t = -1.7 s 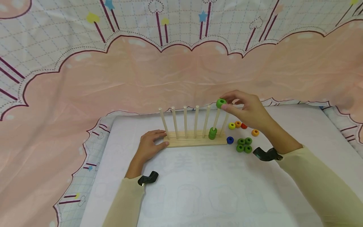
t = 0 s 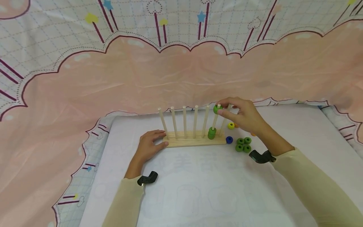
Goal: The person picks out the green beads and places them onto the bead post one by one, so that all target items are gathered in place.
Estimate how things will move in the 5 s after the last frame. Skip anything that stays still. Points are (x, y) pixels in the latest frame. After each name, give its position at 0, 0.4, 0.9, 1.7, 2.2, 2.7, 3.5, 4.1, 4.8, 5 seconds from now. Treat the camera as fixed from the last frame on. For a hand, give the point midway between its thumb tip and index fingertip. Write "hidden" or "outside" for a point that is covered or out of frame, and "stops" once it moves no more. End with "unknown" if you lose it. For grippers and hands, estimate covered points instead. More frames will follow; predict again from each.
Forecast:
green wooden bead: (217, 109) (217, 110) (213, 128) stops
green wooden bead: (247, 141) (247, 141) (247, 141) (247, 141) (247, 141) (247, 141) (247, 139) (244, 129) (241, 117) (239, 113)
right hand: (212, 109) (212, 109) (216, 108) (241, 122) (242, 140) (241, 141) (241, 140) (237, 128) (235, 116) (233, 112)

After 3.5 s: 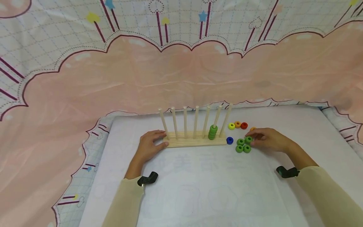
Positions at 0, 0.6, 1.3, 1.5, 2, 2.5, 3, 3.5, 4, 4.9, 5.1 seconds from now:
green wooden bead: (248, 139) (245, 129) (242, 117) (241, 112) (239, 103) (228, 101) (220, 104) (219, 106) (219, 107) stops
right hand: (242, 140) (238, 129) (235, 116) (234, 112) (233, 102) (222, 101) (214, 104) (215, 106) (215, 109) stops

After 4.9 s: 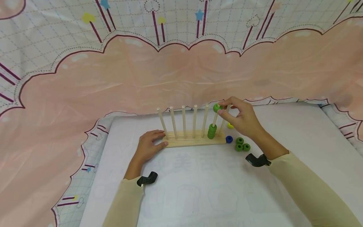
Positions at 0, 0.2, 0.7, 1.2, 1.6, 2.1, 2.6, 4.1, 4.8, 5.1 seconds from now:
green wooden bead: (217, 108) (217, 108) (217, 108) (213, 125) stops
green wooden bead: (246, 147) (246, 147) (246, 147) (246, 147) (246, 147) (246, 147) (246, 147) (247, 144) (243, 136) (243, 128)
right hand: (213, 110) (214, 110) (214, 109) (216, 106) (230, 104) (239, 120) (242, 137) (240, 145) (237, 136) (236, 129)

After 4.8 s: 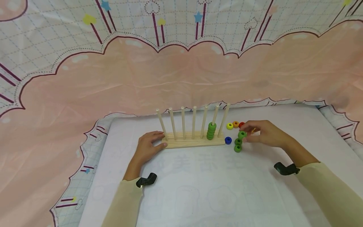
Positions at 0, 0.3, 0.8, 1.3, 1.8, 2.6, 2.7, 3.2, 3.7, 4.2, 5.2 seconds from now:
green wooden bead: (242, 135) (242, 127) (240, 115) (238, 102) (225, 99) (217, 107) (217, 107) (217, 107) (217, 108) (217, 108) (213, 122)
right hand: (236, 135) (235, 129) (233, 117) (231, 103) (219, 99) (211, 107) (211, 107) (211, 108) (211, 108) (211, 109) (226, 117)

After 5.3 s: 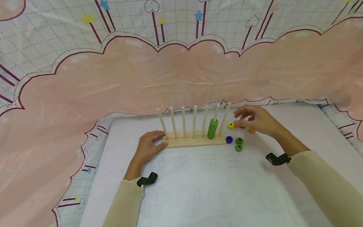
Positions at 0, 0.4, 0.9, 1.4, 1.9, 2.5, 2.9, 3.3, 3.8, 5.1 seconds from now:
green wooden bead: (239, 141) (239, 141) (239, 141) (239, 140) (240, 139) (239, 135) (238, 127) (238, 117) (239, 106) (219, 103)
right hand: (228, 119) (232, 129) (233, 139) (234, 139) (234, 139) (233, 135) (232, 127) (231, 116) (232, 105) (213, 103)

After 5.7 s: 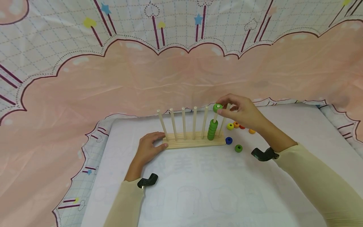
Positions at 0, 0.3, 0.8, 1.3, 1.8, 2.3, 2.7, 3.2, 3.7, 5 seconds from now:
green wooden bead: (217, 108) (217, 108) (217, 108) (217, 108) (215, 119) stops
green wooden bead: (239, 148) (239, 148) (239, 148) (239, 148) (239, 148) (239, 148) (239, 148) (239, 148) (239, 148) (237, 137)
right hand: (211, 108) (211, 108) (211, 108) (211, 108) (213, 109) (223, 119) (229, 129) (234, 141) (233, 147) (232, 137)

